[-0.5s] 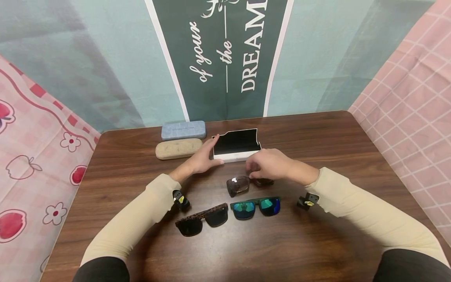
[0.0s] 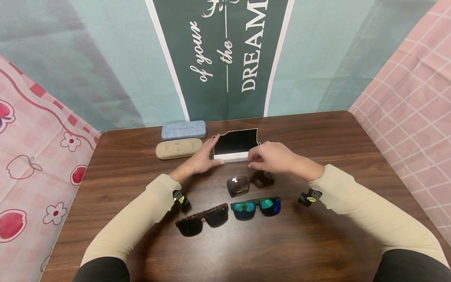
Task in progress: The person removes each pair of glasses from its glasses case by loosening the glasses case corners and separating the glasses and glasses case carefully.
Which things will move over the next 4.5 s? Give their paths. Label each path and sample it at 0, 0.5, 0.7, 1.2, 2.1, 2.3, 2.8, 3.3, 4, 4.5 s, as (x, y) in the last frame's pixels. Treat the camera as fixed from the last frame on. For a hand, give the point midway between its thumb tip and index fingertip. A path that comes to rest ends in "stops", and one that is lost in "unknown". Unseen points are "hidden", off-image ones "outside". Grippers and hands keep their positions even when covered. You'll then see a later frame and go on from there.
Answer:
right hand: (254, 167) (257, 157) (258, 155) (262, 144) (261, 134) (262, 134) (263, 131) stops

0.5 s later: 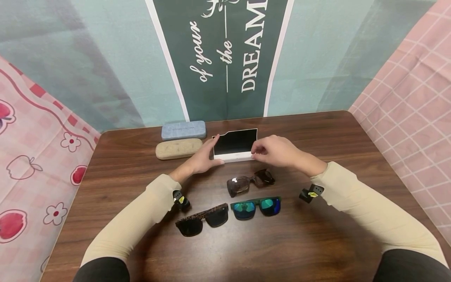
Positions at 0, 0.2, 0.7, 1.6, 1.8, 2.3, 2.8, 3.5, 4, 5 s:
right hand: (257, 157) (258, 154) (262, 144) (261, 134) (261, 134) (262, 131) (264, 130) (263, 129) (261, 130) (261, 141)

